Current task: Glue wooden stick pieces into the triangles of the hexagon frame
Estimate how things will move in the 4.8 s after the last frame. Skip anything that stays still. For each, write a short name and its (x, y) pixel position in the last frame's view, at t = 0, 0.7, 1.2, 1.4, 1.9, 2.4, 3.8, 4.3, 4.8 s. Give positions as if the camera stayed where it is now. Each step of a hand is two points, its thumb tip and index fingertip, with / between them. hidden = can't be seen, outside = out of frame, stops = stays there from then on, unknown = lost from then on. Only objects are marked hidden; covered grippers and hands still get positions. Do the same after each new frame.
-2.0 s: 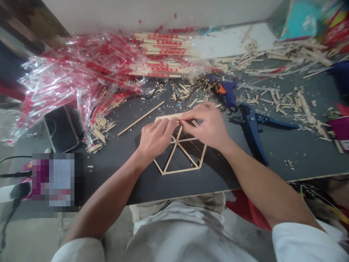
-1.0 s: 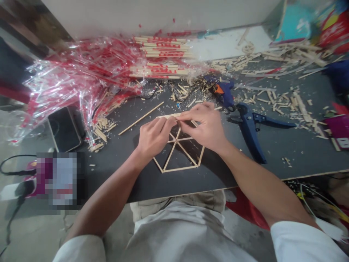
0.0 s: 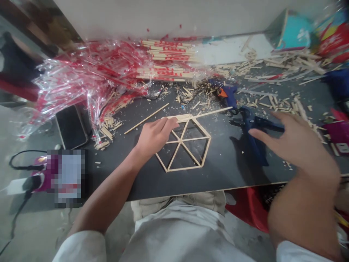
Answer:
blue cutting shears: (254, 129) (244, 146) (201, 138) (198, 137) (197, 137) (195, 137) (192, 133) (194, 134) (199, 129)
long wooden stick: (205, 114) (210, 108) (215, 112) (213, 115) (213, 116) (211, 116) (206, 111) (210, 112) (214, 87)
left hand: (175, 124)/(175, 125) (177, 125)/(176, 124) (184, 131)/(181, 129) (185, 134)/(184, 132) (185, 133)/(183, 132) (184, 133)/(181, 130) (180, 129)/(175, 132) (183, 131)/(177, 134) (181, 129)/(175, 131)
right hand: (251, 130)/(267, 112) (250, 156)/(247, 162) (211, 154)/(199, 149) (206, 153)/(196, 149) (203, 154)/(194, 153) (200, 152)/(197, 160) (194, 143)/(201, 157) (198, 146)/(202, 154) (203, 145)/(207, 151)

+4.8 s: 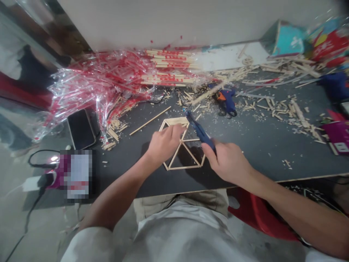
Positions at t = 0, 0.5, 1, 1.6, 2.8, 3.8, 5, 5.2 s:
blue cutting shears: (200, 130) (233, 126) (255, 130) (253, 127) stops
long wooden stick: (213, 91) hidden hidden hidden (166, 113) (171, 115) stops
left hand: (183, 129)/(178, 132) (177, 125)/(171, 130) (177, 127)/(175, 128) (180, 131)/(179, 130) (186, 139)/(186, 139) (178, 129)/(178, 128) (175, 129)/(174, 128) (175, 128)/(175, 129)
right hand: (204, 145)/(208, 151) (234, 141)/(239, 145) (251, 138)/(271, 131) (234, 86)/(235, 82) (166, 112)/(163, 114) (182, 125)/(180, 127) stops

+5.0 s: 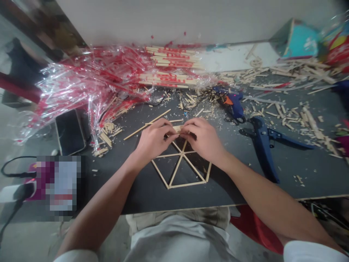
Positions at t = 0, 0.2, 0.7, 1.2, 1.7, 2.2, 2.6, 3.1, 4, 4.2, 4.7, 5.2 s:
blue hot glue gun: (234, 102) (234, 102) (234, 102) (234, 102) (234, 102) (234, 102) (234, 102) (234, 102) (234, 102) (234, 102) (233, 99) (241, 86)
short wooden stick piece: (178, 132) (178, 132) (178, 134) (178, 134) (178, 134) (178, 134) (176, 135) (199, 111) (180, 131) (180, 130) (163, 122) (160, 116)
left hand: (175, 135)/(174, 135) (175, 134)/(175, 135) (171, 130)/(171, 133) (169, 139)/(168, 128) (159, 133)/(167, 125) (160, 131)/(163, 119) (162, 134)/(166, 126) (163, 139)/(168, 133) (174, 132)/(175, 130) (173, 134)/(179, 131) (166, 122)/(166, 122) (166, 115)/(161, 117)
right hand: (182, 132)/(180, 136) (182, 133)/(180, 135) (194, 122)/(189, 124) (194, 128)/(189, 121) (195, 129)/(193, 120) (188, 124)/(190, 129) (181, 133)/(187, 135) (208, 114)/(207, 116) (186, 130)/(185, 132) (184, 132)/(183, 133) (228, 110)/(235, 101) (224, 106)/(238, 91)

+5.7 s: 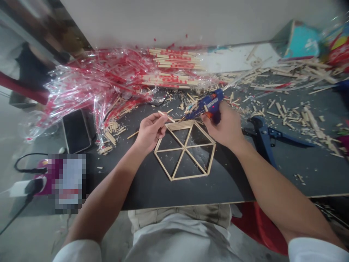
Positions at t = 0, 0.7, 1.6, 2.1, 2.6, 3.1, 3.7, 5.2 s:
blue hot glue gun: (209, 104) (207, 105) (208, 106) (213, 102) (213, 102) (214, 102) (210, 103) (234, 103)
short wooden stick piece: (167, 117) (168, 118) (168, 119) (169, 118) (169, 118) (172, 120) (170, 126) (177, 127)
left hand: (171, 116)/(166, 118) (174, 117)/(167, 121) (175, 118)/(167, 121) (174, 119)/(167, 120) (174, 120)/(166, 122) (174, 125)/(171, 125) (177, 128)/(175, 128) (180, 130)/(176, 130)

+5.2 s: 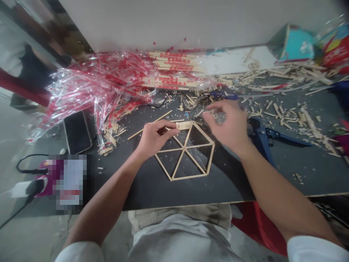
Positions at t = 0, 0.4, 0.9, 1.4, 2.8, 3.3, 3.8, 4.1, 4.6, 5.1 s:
short wooden stick piece: (176, 127) (181, 133) (180, 129) (178, 130) (177, 131) (177, 131) (178, 131) (178, 131) (179, 130) (181, 130)
left hand: (179, 130)/(176, 131) (187, 138)/(182, 135) (160, 118)/(159, 117) (164, 122)/(165, 121) (166, 123)/(167, 123) (165, 123)/(167, 123) (165, 123)/(167, 123) (169, 125)/(171, 126) (172, 128)/(174, 129) (176, 132)/(177, 131)
right hand: (204, 115)/(207, 111) (182, 137)/(184, 135) (187, 129)/(184, 133) (185, 131)/(180, 134) (182, 131)/(178, 133) (183, 130)/(179, 132) (184, 129)/(180, 127) (184, 129)/(180, 129) (182, 131)/(180, 127) (184, 128)/(181, 128)

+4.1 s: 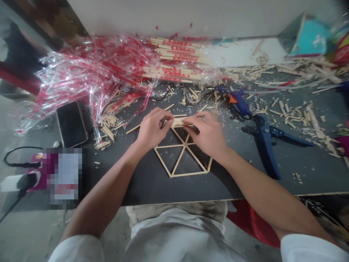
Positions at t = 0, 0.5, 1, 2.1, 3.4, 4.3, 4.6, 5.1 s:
left hand: (170, 120)/(172, 121) (173, 123)/(175, 124) (178, 127)/(178, 126) (179, 129)/(179, 126) (177, 127)/(177, 126) (177, 127)/(177, 126) (178, 126)/(177, 125) (178, 125)/(176, 119)
right hand: (186, 125)/(181, 124) (184, 126)/(181, 122) (186, 124)/(182, 123) (185, 124)/(182, 124) (186, 127)/(180, 122) (201, 124)/(204, 126) (201, 128)/(205, 129) (200, 125)/(206, 126)

